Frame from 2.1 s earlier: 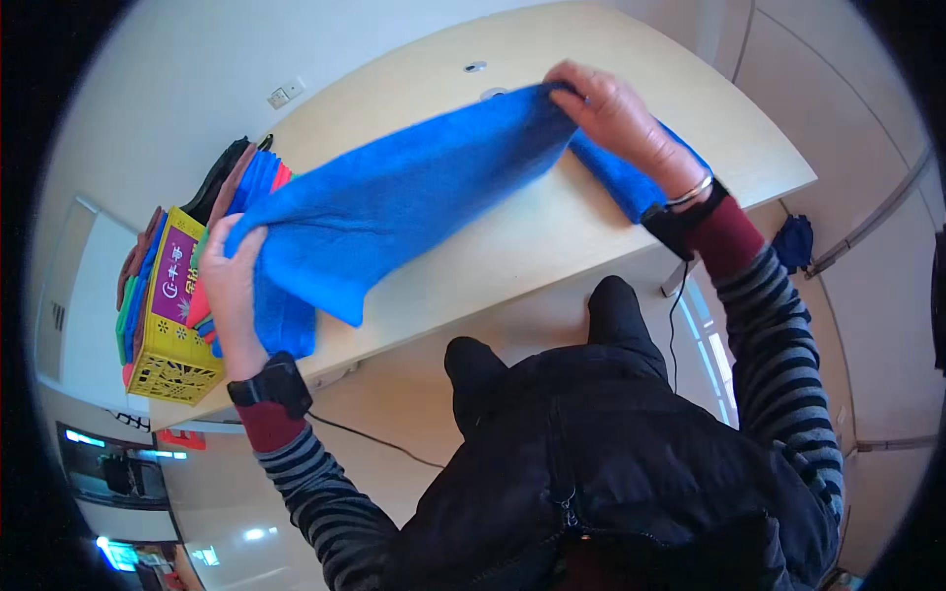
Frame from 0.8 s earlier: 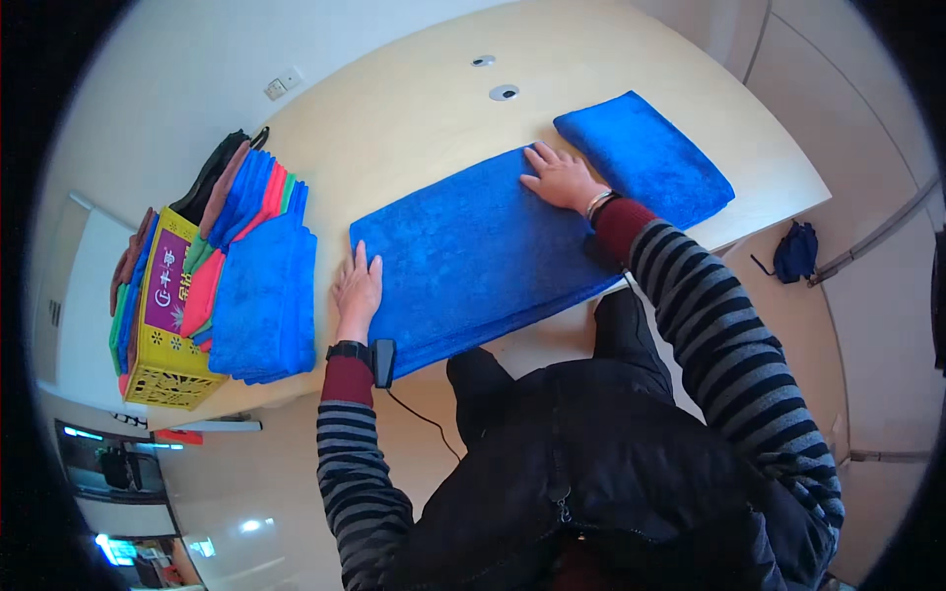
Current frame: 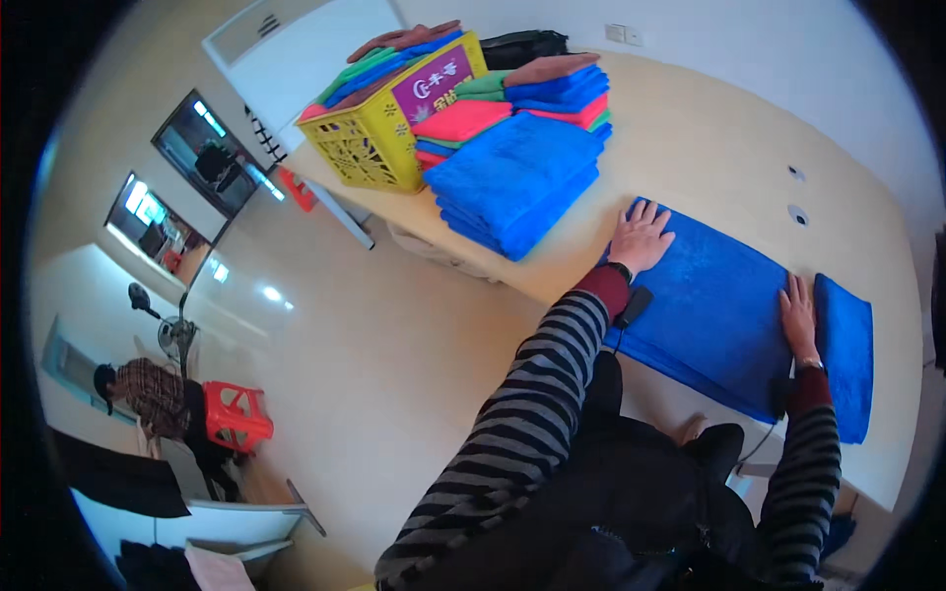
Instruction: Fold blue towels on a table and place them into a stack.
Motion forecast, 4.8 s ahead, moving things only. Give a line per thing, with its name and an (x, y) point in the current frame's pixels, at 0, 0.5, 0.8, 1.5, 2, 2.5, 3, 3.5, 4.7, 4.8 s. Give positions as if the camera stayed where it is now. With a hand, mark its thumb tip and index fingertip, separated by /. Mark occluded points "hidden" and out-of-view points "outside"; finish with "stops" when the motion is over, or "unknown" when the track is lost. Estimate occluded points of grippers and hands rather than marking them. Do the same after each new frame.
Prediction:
left hand: (672, 235)/(665, 211) (699, 333)/(701, 300) (636, 295)/(635, 268) (601, 317)/(603, 290) (587, 329)/(598, 299) (576, 315)/(582, 293) (626, 259)/(621, 249) (628, 246)/(632, 248) (604, 252)/(610, 249) (599, 252)/(607, 250)
right hand: (783, 295)/(793, 275) (703, 342)/(713, 308) (750, 352)/(764, 323) (724, 377)/(740, 339) (730, 415)/(753, 367) (731, 409)/(752, 368) (728, 412)/(751, 370) (731, 375)/(745, 338) (693, 203)/(705, 203) (686, 209)/(698, 209)

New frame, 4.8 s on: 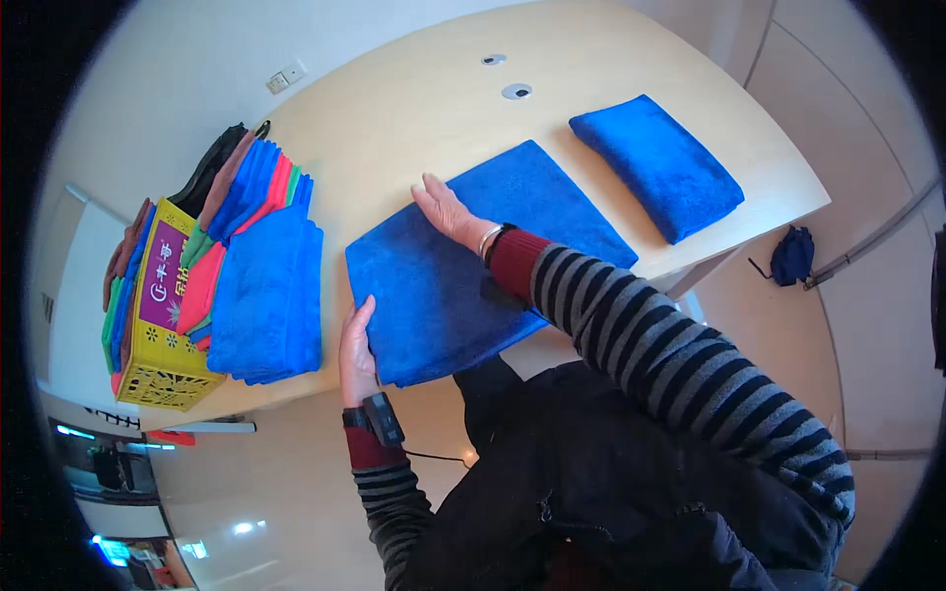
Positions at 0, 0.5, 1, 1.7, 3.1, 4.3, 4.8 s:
blue towel: (473, 254) (477, 254) (545, 228) (514, 236) (517, 244) (512, 255) (512, 249)
left hand: (370, 299)/(379, 288) (371, 255)/(380, 240) (557, 182)/(554, 178) (420, 244)/(424, 237) (478, 240)/(495, 204) (488, 272)/(506, 258) (489, 265)/(504, 251)
right hand: (410, 192)/(426, 178) (487, 273)/(475, 247) (564, 270)/(528, 262) (592, 232)/(579, 227) (568, 280)/(567, 269) (535, 201)/(528, 186) (557, 181)/(550, 172)

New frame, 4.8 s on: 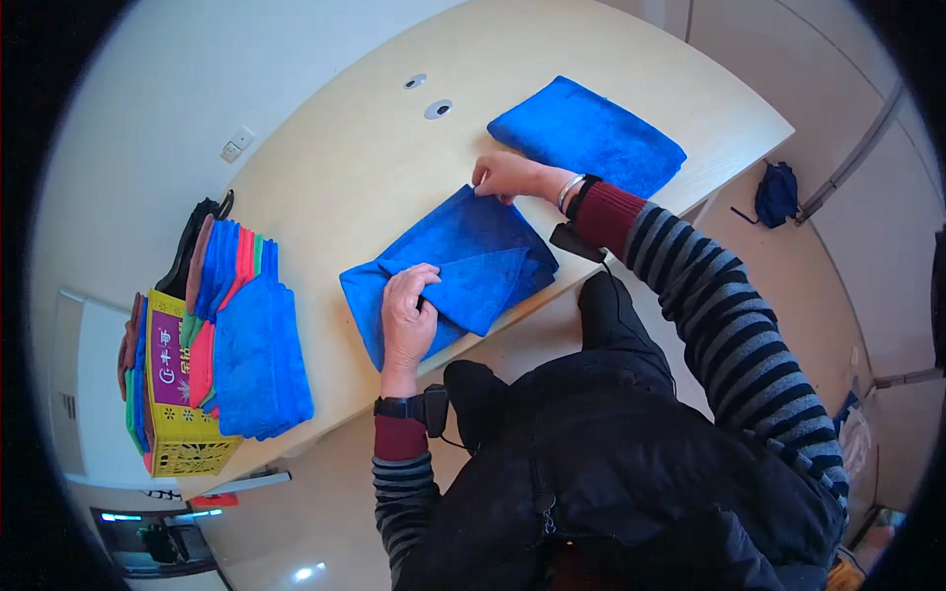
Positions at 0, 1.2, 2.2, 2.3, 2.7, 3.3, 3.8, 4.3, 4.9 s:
left hand: (425, 295)/(434, 280) (370, 288)/(356, 275) (392, 276)/(377, 258) (398, 272)/(383, 253) (401, 275)/(386, 261) (387, 256)/(377, 243) (388, 262)/(381, 247) (411, 291)/(407, 266) (392, 305)/(374, 281)
right hand: (479, 192)/(472, 184) (443, 281)/(431, 246) (454, 213)/(441, 199) (455, 214)/(441, 202) (455, 215)/(444, 206) (462, 191)/(459, 179) (468, 179)/(467, 168) (421, 267)/(418, 245) (489, 227)/(485, 192)

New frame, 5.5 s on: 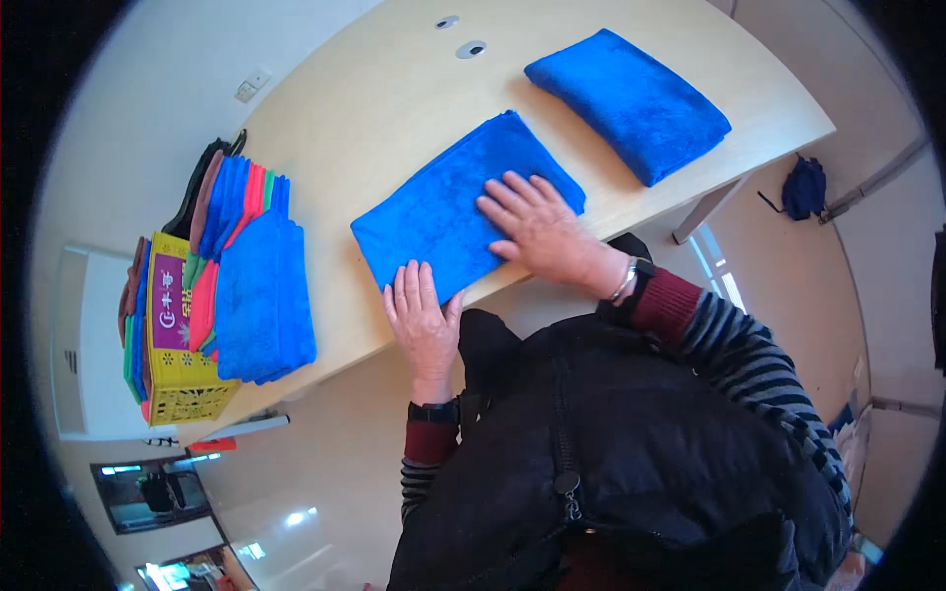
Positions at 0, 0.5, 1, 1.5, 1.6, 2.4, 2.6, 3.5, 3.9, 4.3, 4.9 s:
left hand: (452, 293)/(421, 266) (428, 290)/(406, 266) (422, 223)/(393, 203) (396, 236)/(366, 221) (397, 238)/(367, 220) (416, 237)/(388, 216) unknown
right hand: (491, 250)/(476, 204) (498, 221)/(480, 185) (457, 191)/(450, 157) (500, 155)/(494, 124) (491, 158)/(478, 126) (486, 168)/(484, 137) (494, 170)/(494, 138) (509, 183)/(524, 143) (442, 260)/(429, 217) (494, 215)/(483, 179) (449, 258)/(434, 219)

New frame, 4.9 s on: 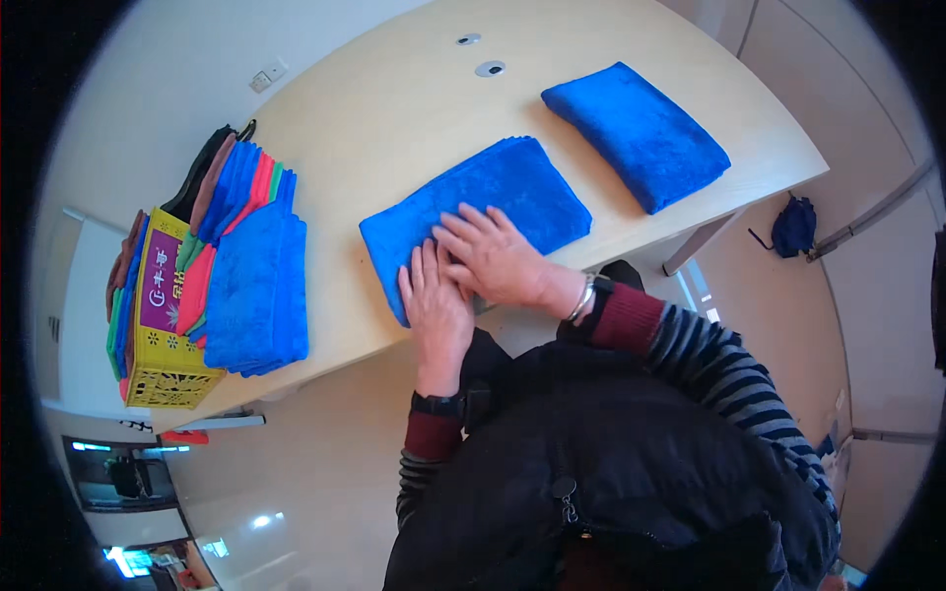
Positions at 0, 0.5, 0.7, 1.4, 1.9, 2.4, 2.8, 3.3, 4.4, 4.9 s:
left hand: (455, 277)/(432, 245) (417, 271)/(391, 250) (429, 237)/(408, 212) (406, 229)/(382, 209) (399, 269)/(378, 248) (403, 287)/(375, 272) (435, 295)/(389, 274) (475, 301)/(442, 268) (476, 255)/(443, 229) (462, 260)/(430, 236)
right hand: (461, 263)/(450, 223) (496, 198)/(494, 162) (448, 224)/(437, 189) (507, 177)/(508, 147) (461, 244)/(447, 203) unknown

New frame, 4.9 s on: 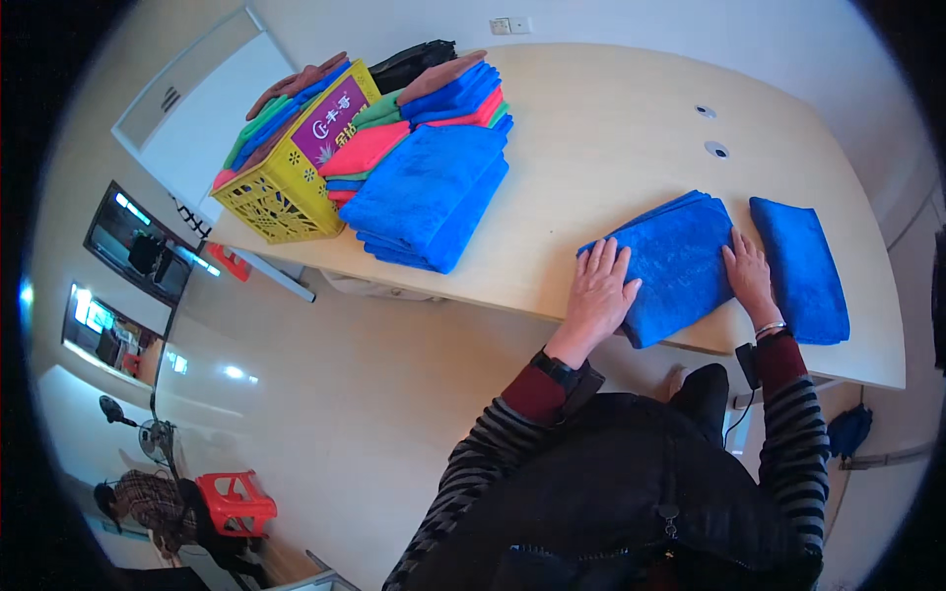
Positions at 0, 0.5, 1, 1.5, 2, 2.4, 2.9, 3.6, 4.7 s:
left hand: (637, 283)/(624, 247) (613, 276)/(604, 244) (634, 295)/(623, 258) unknown
right hand: (724, 249)/(735, 227) (682, 258)/(687, 224) (660, 244)/(662, 216) (706, 223)/(714, 216) (636, 280)/(640, 247) (676, 253)/(678, 225) (688, 241)/(693, 216) (611, 313)/(611, 274) (684, 286)/(691, 253)

